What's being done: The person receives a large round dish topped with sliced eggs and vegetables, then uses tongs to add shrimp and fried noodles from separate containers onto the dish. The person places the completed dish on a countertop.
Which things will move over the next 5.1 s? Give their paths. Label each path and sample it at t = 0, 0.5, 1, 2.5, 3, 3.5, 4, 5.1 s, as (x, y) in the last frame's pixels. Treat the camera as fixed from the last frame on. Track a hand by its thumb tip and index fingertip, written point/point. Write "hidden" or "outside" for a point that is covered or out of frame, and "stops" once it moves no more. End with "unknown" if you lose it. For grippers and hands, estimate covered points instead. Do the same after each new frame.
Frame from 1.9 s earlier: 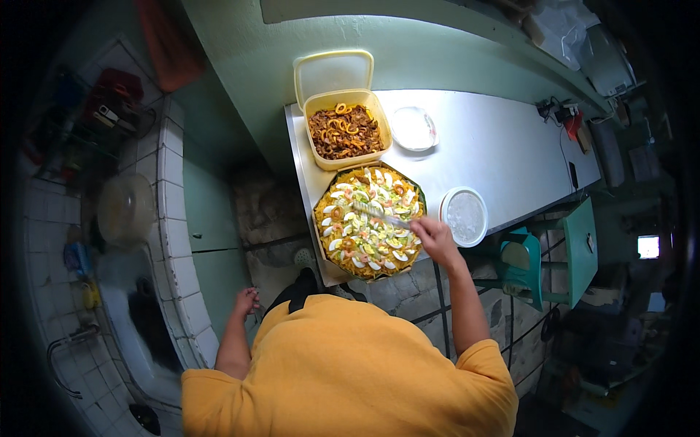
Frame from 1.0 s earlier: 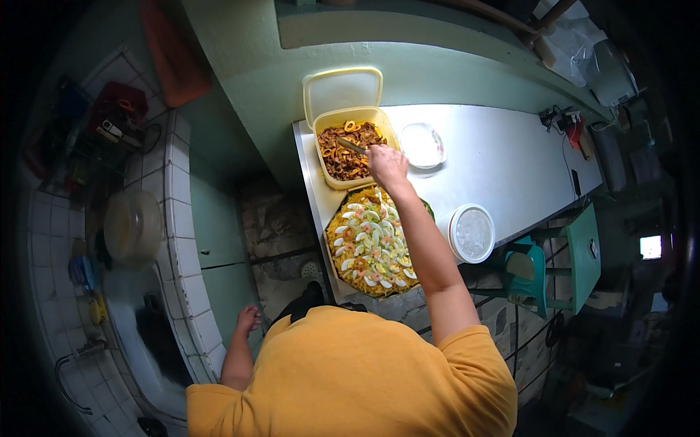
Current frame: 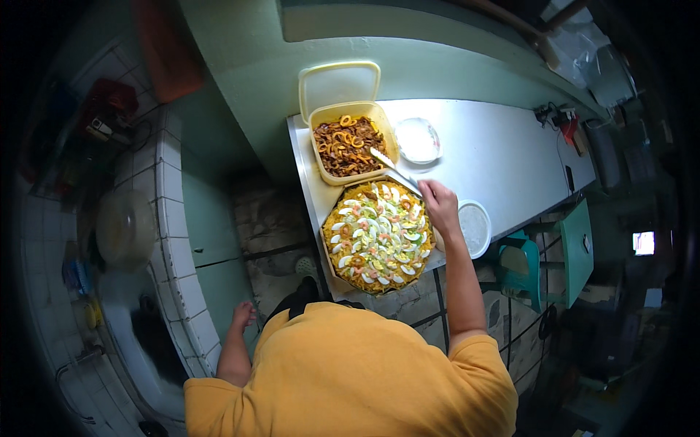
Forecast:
metal tongs: (398, 174) (412, 239) (377, 160) (412, 171) (368, 136) (378, 130) (447, 250) (394, 141)
left hand: (250, 304)/(252, 302) (257, 295)/(257, 293) (255, 302)/(254, 299) (262, 295)/(262, 292) (248, 306)/(248, 305) (246, 296)/(247, 293) (254, 293)/(254, 290) (253, 304)/(253, 301)
right hand: (422, 185)/(420, 186) (435, 251)/(433, 249) (396, 170)/(401, 169) (429, 189)/(430, 185) (379, 143)/(385, 144) (392, 140)/(395, 140) (468, 255)/(469, 251) (407, 151)/(409, 151)

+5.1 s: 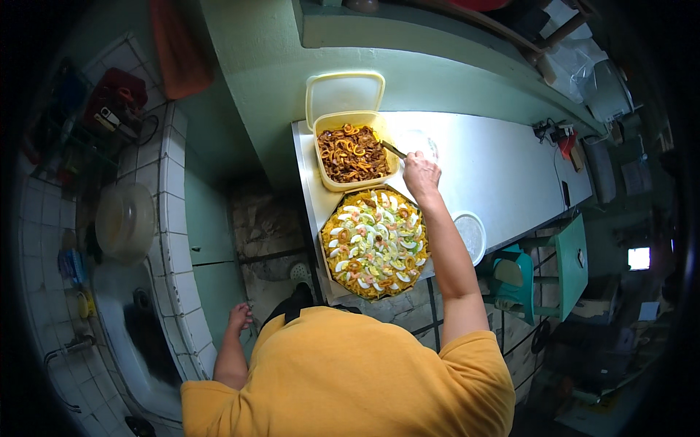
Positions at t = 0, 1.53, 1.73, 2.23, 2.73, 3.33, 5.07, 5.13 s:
metal tongs: (395, 151) (439, 253) (442, 260) (438, 283) (433, 256) (412, 181) (436, 284) (436, 283)
left hand: (247, 306)/(247, 303) (251, 294)/(251, 291) (251, 301)/(250, 298) (252, 298)/(252, 295) (253, 298)/(253, 296) (252, 299)/(251, 296) (256, 295)/(256, 292) (256, 295)/(255, 292)
right hand: (406, 161)/(409, 161) (457, 269)/(456, 268) (458, 276)/(457, 275) (455, 293)/(455, 292) (448, 271)/(450, 267) (429, 202)/(430, 199) (455, 293)/(455, 294) (455, 294)/(455, 293)

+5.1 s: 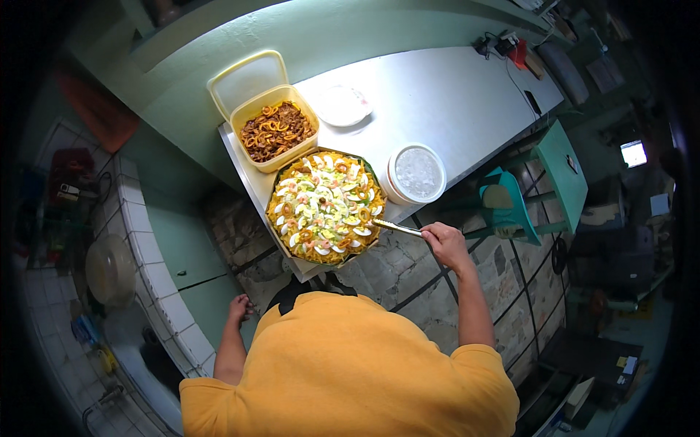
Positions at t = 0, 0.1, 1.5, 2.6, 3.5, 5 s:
metal tongs: (399, 228) (399, 228) (390, 225) (389, 220) (288, 125) (268, 126)
left hand: (247, 297)/(247, 295) (247, 297)/(247, 294) (250, 297)/(250, 295) (248, 299)/(248, 296) (236, 312)/(239, 312) (268, 340)/(270, 339)
right hand: (424, 232)/(425, 233) (423, 232)/(424, 232) (415, 232)/(416, 231) (411, 226)/(414, 223) (299, 127)/(308, 127) (287, 120)/(290, 120)

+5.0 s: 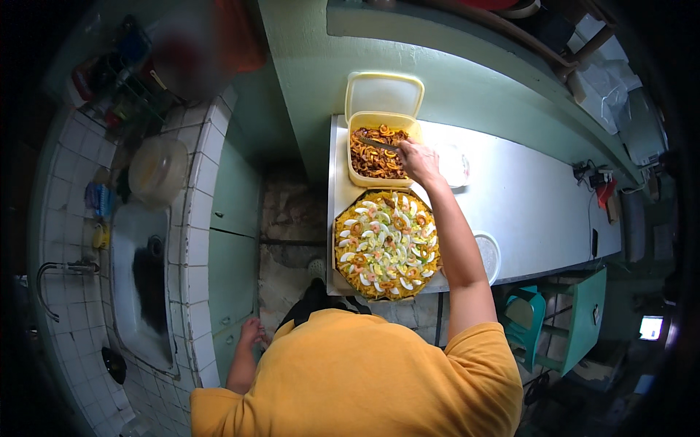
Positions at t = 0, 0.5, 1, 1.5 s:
metal tongs: (382, 145) (402, 240) (400, 144) (411, 187)
left hand: (258, 318)/(259, 317) (261, 298)/(261, 297) stops
right hand: (401, 152)/(402, 153) (418, 256)/(421, 253) (412, 161)/(414, 160) (427, 204)/(428, 194)

